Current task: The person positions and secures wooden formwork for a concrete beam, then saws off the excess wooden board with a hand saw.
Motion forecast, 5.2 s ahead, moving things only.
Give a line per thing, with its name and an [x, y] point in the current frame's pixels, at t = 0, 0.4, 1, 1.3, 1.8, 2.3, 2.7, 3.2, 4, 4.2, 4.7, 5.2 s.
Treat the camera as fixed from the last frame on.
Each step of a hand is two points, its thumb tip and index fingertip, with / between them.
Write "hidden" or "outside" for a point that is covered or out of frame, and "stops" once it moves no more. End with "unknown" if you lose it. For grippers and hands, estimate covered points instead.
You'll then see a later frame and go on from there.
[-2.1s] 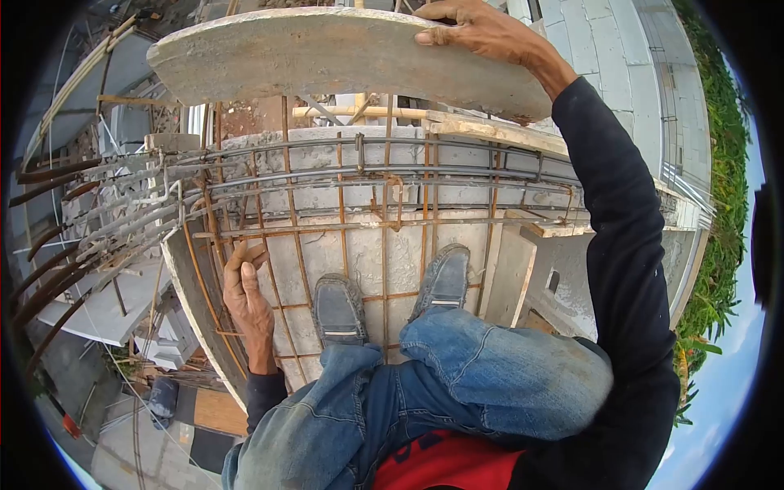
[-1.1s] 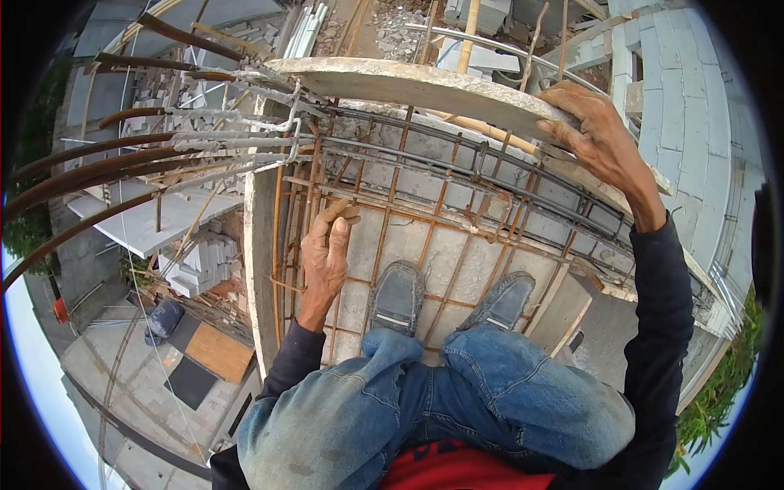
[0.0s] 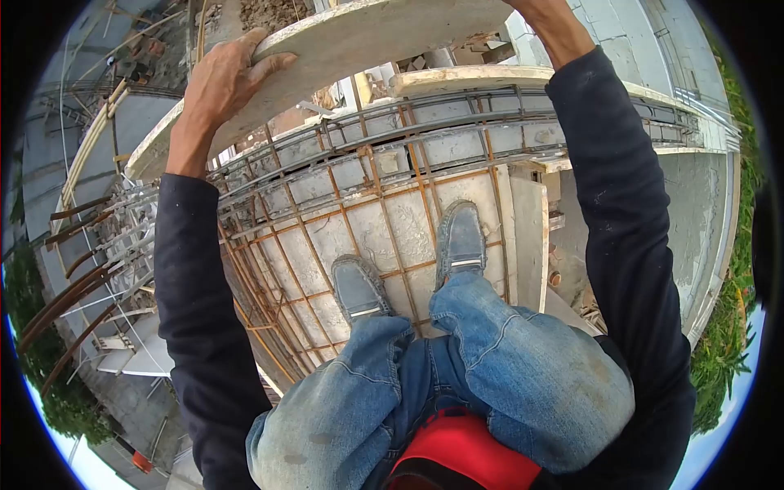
cement-stained wooden board: [337, 51] outside [474, 127] [420, 142] [432, 145] [423, 146] [448, 136] stops
left hand: [292, 60]/[265, 41] outside [472, 97]/[417, 79] [403, 115]/[369, 107] [409, 105]/[371, 100] [414, 106]/[381, 93] [409, 75]/[380, 67] [371, 286]/[383, 304] outside/[355, 473] [434, 362]/[382, 338] [462, 98]/[446, 60] unknown
right hand: outside [475, 221]/[472, 200] [439, 243]/[438, 222] [423, 257]/[415, 240] [417, 255]/[410, 240] [415, 252]/[409, 234] [413, 243]/[412, 230] [421, 233]/[420, 231] [475, 474]/[470, 472] [487, 437]/[482, 435] [474, 398]/[473, 406] unknown

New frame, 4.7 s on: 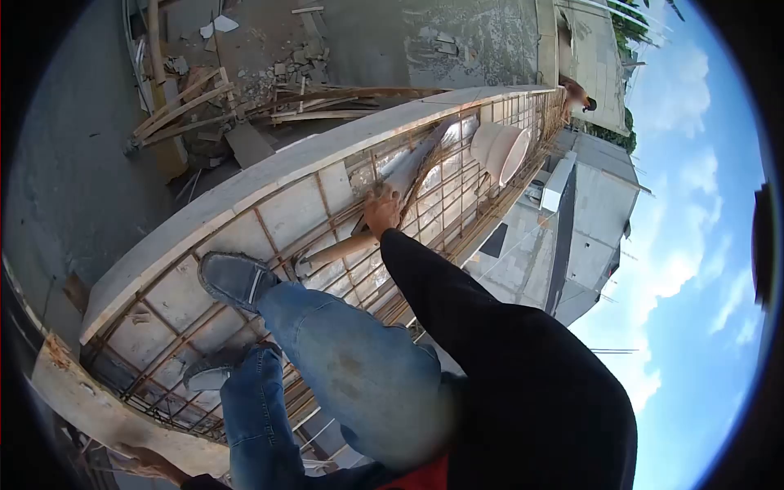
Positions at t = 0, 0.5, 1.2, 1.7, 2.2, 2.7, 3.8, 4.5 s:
cement-stained wooden board: [110, 414] [110, 414] [110, 414] [110, 414] [110, 414] [110, 414] [110, 414] [126, 438]
hand saw: [409, 170] [416, 174] [426, 178] [421, 201] [447, 205] [630, 24] hidden [95, 418]

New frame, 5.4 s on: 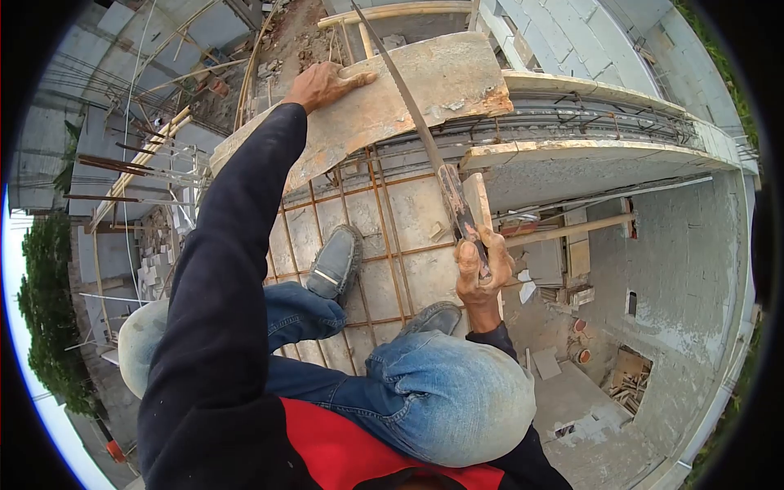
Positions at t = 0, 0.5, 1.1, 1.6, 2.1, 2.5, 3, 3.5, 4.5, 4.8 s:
hand saw: [431, 149] [416, 146] [418, 153] [416, 153] [422, 159] [426, 178] [428, 182] [432, 186] [437, 186] [442, 190]
left hand: [372, 83]/[340, 84] [370, 80]/[340, 83] [374, 72]/[355, 67] [374, 69]/[358, 71] [376, 66]/[358, 80] [377, 65]/[358, 77] stops
right hand: [463, 246]/[472, 226] [445, 232]/[458, 212] [444, 239]/[453, 225] [441, 243]/[453, 229] [446, 251]/[459, 237] [448, 268]/[463, 252] [449, 271]/[463, 256] [457, 280]/[469, 266] [479, 285]/[482, 272] [484, 285]/[488, 274]

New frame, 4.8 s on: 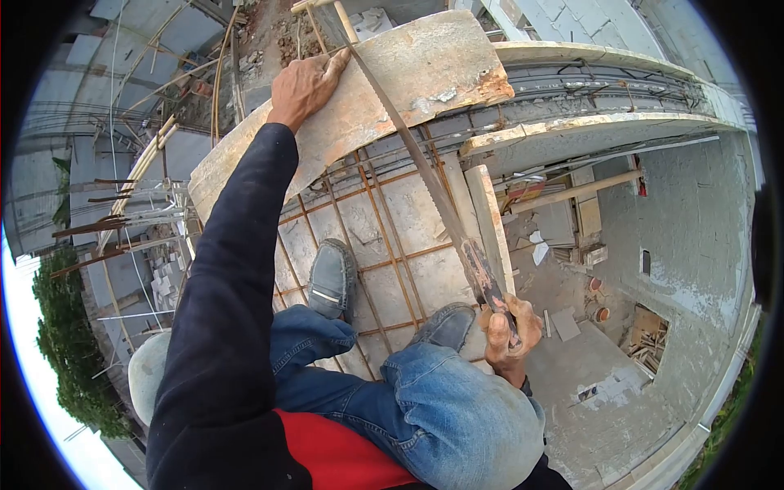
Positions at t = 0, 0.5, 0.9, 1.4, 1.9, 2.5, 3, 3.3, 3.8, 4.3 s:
hand saw: [441, 202] [420, 167] [422, 166] [429, 180] [400, 140] [429, 192] [403, 141] [438, 204] [403, 142] [404, 143]
left hand: [348, 54]/[331, 66] [347, 53]/[331, 69] [341, 50]/[328, 67] [341, 54]/[328, 60] [340, 51]/[329, 59] [344, 49]/[332, 62] [339, 47]/[330, 60] [336, 43]/[328, 61] [341, 46]/[331, 64] [342, 46]/[327, 68]
right hand: [495, 313]/[499, 294] [473, 283]/[484, 263] [467, 279]/[485, 254] [475, 282]/[492, 254] [438, 234]/[454, 201] [471, 316]/[489, 291] [445, 254]/[461, 226] [474, 298]/[488, 274] [444, 241]/[457, 212] [441, 240]/[454, 212]

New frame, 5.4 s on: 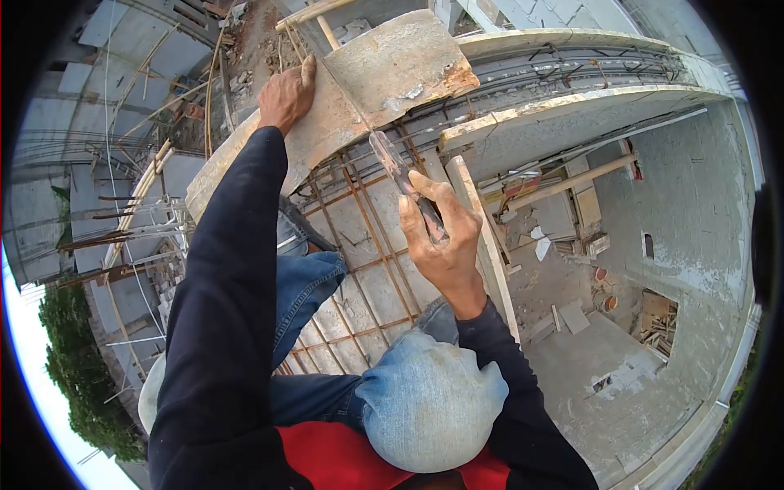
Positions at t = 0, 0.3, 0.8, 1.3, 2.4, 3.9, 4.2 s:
cement-stained wooden board: [325, 104] [326, 109] [333, 98] [335, 96] [330, 98] [336, 95] [339, 93]
hand saw: [368, 126] [383, 156] [375, 134] [417, 208] [416, 204] [420, 207] [394, 156]
left hand: [315, 57]/[305, 76] [317, 59]/[308, 79] [317, 59]/[305, 80] [316, 56]/[303, 80] [311, 49]/[295, 75] [305, 54]/[291, 76] [304, 60]/[289, 81]
right hand: [408, 214]/[418, 186] [420, 243]/[429, 216] [414, 220]/[424, 195] [455, 307]/[468, 285] [452, 303]/[467, 275] [462, 315]/[478, 291] [428, 259]/[443, 229]

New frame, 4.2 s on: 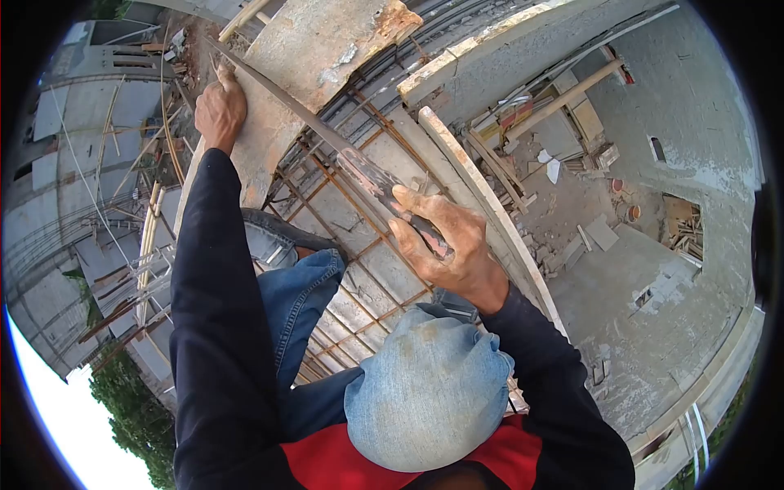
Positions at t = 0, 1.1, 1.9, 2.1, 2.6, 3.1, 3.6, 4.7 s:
hand saw: [333, 140] [338, 143] [348, 148] [363, 158] [333, 139] [404, 193] [384, 180] [394, 186]
right hand: [410, 241]/[415, 205] [408, 227]/[413, 193] [420, 246]/[424, 211] [424, 251]/[427, 220] [395, 228]/[398, 198] [473, 287]/[482, 264] [444, 267]/[450, 240] [461, 271]/[467, 245]

